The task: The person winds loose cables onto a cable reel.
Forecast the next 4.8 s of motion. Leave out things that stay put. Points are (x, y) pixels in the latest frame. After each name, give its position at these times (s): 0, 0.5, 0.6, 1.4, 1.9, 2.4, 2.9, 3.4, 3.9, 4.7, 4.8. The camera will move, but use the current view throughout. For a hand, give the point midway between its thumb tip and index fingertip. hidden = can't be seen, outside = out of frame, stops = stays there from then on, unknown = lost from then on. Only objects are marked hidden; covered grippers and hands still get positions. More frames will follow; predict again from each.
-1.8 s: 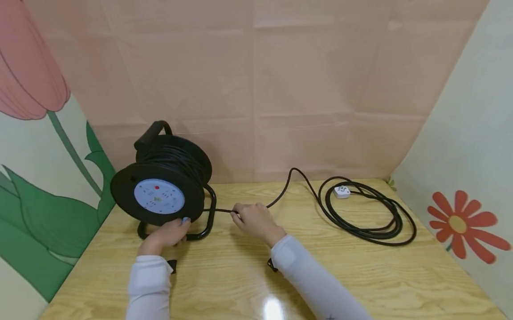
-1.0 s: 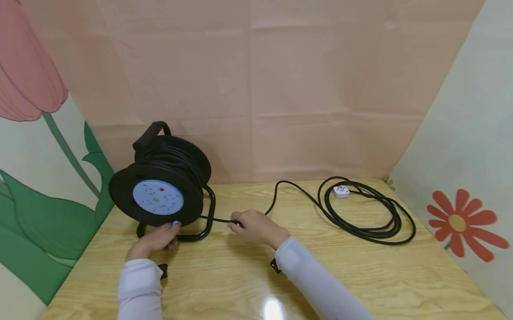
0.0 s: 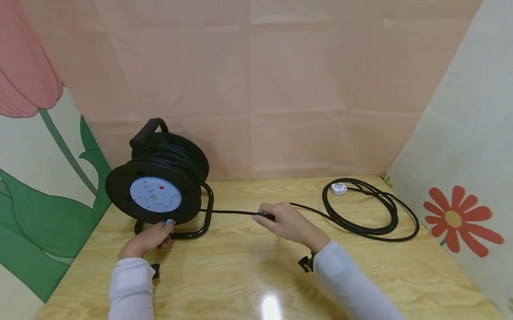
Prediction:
black cable with white plug: (328, 207) (356, 185) (358, 184) (357, 185) (357, 185) (355, 183) (350, 188) stops
left hand: (186, 229) (184, 229) (183, 229) (177, 228) (167, 226) (159, 224) (152, 220) (152, 222) (152, 221) (145, 216) (143, 215)
right hand: (271, 221) (308, 199) (314, 194) (318, 182) (312, 175) (304, 180) (305, 209) (313, 208) (327, 206) (329, 197) (329, 198)

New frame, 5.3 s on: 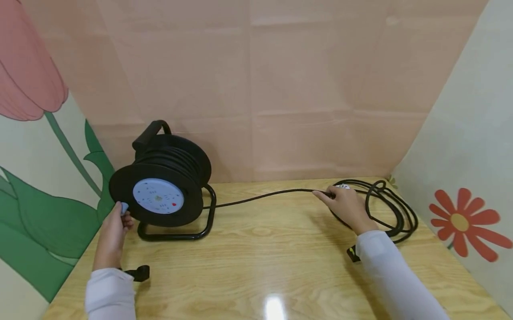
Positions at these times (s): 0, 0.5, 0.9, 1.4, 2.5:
left hand: (138, 207) (130, 199) (127, 190) (128, 184) unknown

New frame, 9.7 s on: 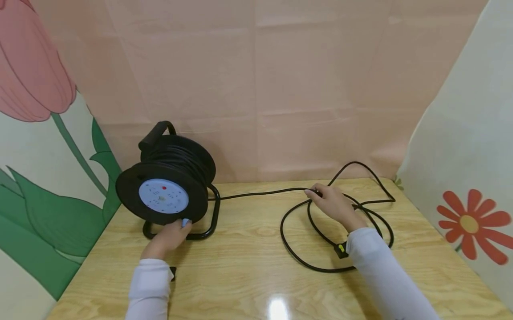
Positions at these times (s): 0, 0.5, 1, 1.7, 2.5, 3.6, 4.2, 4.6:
black cable with white plug: (310, 202) (310, 201) (311, 201) (309, 201) (307, 202) (324, 196) stops
left hand: (202, 222) (194, 230) (186, 229) (170, 226) (154, 215) (146, 208) (146, 208) (140, 205)
right hand: (321, 195) (317, 191) (320, 193) (319, 196) (310, 201) (372, 201) (397, 200) (389, 191)

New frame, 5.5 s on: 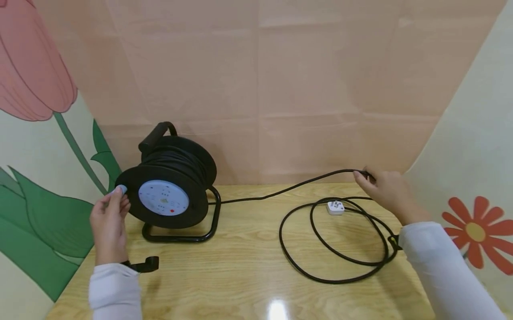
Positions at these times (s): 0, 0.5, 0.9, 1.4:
left hand: (132, 189) (138, 179) (142, 174) unknown

